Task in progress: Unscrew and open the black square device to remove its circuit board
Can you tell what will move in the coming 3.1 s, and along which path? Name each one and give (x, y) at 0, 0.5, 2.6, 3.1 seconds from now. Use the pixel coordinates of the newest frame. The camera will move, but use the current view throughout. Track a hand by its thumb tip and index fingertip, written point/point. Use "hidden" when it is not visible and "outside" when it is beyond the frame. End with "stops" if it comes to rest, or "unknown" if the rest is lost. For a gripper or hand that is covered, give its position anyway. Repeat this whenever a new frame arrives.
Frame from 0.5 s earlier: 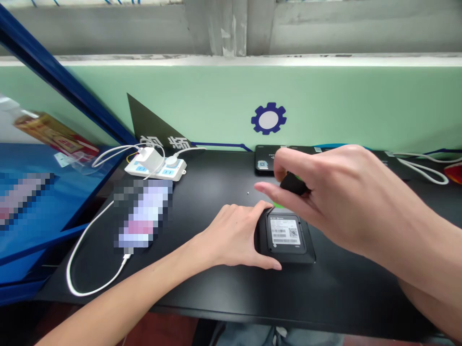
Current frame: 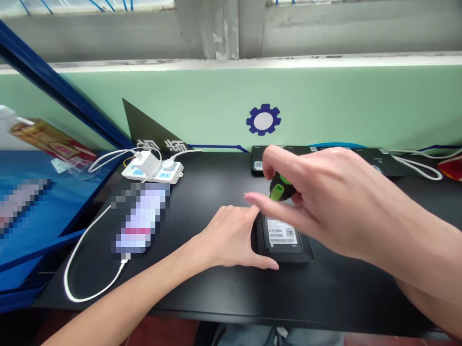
lime green and black screwdriver: (281, 187) (277, 187) (283, 185) (291, 182)
left hand: (281, 269)/(264, 216) (282, 269)/(265, 218) (287, 253)/(263, 220) (276, 237)/(257, 227)
right hand: (266, 189)/(278, 187) (265, 190)/(279, 186) (266, 186)/(287, 190) (276, 180)/(285, 183)

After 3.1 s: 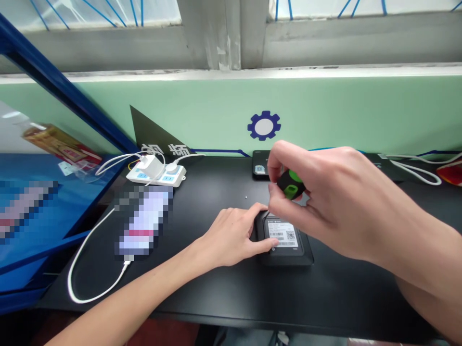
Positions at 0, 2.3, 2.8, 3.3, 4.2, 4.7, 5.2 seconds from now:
black square device with white label: (284, 237) (286, 236) (286, 236) (286, 236) (286, 236) (285, 237) (279, 224)
lime green and black screwdriver: (289, 185) hidden (457, 319) hidden (369, 217) (327, 191) (301, 200)
left hand: (276, 240)/(258, 230) (239, 196)/(236, 206) (240, 198)/(239, 205) (242, 196)/(241, 200) (245, 197)/(235, 208) (272, 264)/(270, 208) (272, 250)/(262, 208)

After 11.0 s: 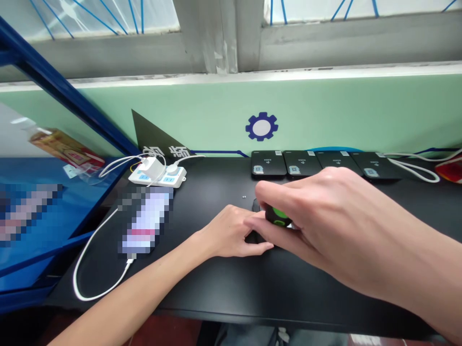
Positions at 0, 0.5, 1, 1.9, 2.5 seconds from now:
lime green and black screwdriver: (277, 215) (279, 217) (280, 218) (296, 205) (286, 210)
right hand: (261, 218)/(288, 229) (270, 219)/(290, 227) (273, 219)/(287, 224) (279, 220)/(285, 209) (278, 220)/(282, 214)

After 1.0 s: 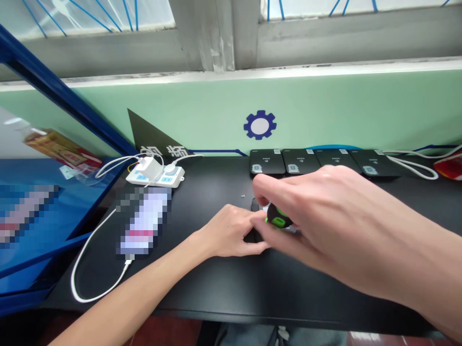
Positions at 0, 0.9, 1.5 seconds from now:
lime green and black screwdriver: (278, 217) (293, 205) (284, 209)
left hand: (268, 241)/(262, 228) (269, 241)/(272, 222) (267, 239)/(270, 218)
right hand: (271, 219)/(285, 223) (277, 220)/(283, 209) (276, 220)/(280, 214)

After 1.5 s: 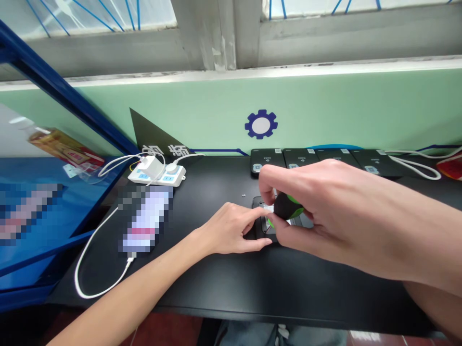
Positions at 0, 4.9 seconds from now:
lime green and black screwdriver: (284, 208) (318, 192)
left hand: (267, 238)/(271, 217) (258, 204)/(258, 206)
right hand: (276, 218)/(280, 212) (320, 192)/(315, 192)

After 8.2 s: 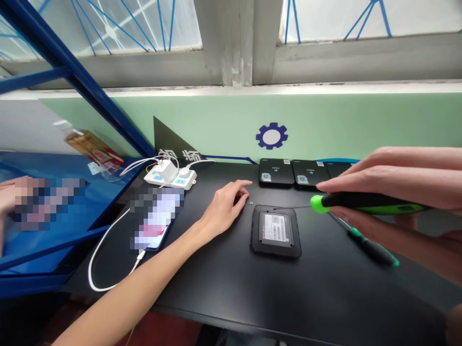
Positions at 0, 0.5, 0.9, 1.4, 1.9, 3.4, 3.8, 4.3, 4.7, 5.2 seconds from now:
black square device with white label: (276, 230) (276, 230) (276, 230) (278, 231) (276, 230) (277, 250) (281, 246) (283, 239) stops
lime green and black screwdriver: hidden hidden hidden (401, 236) (381, 235) stops
teal and black screwdriver: (362, 239) (362, 239) (362, 239) (362, 239) (362, 239) (366, 239) (383, 267) (374, 288) (370, 282) (333, 253)
left hand: (245, 194)/(252, 185) (245, 194)/(252, 185) (251, 198)/(257, 189) (273, 258)/(279, 208) (265, 259)/(280, 212) (274, 283)/(293, 234) (290, 280)/(299, 237) (291, 269)/(304, 240) stops

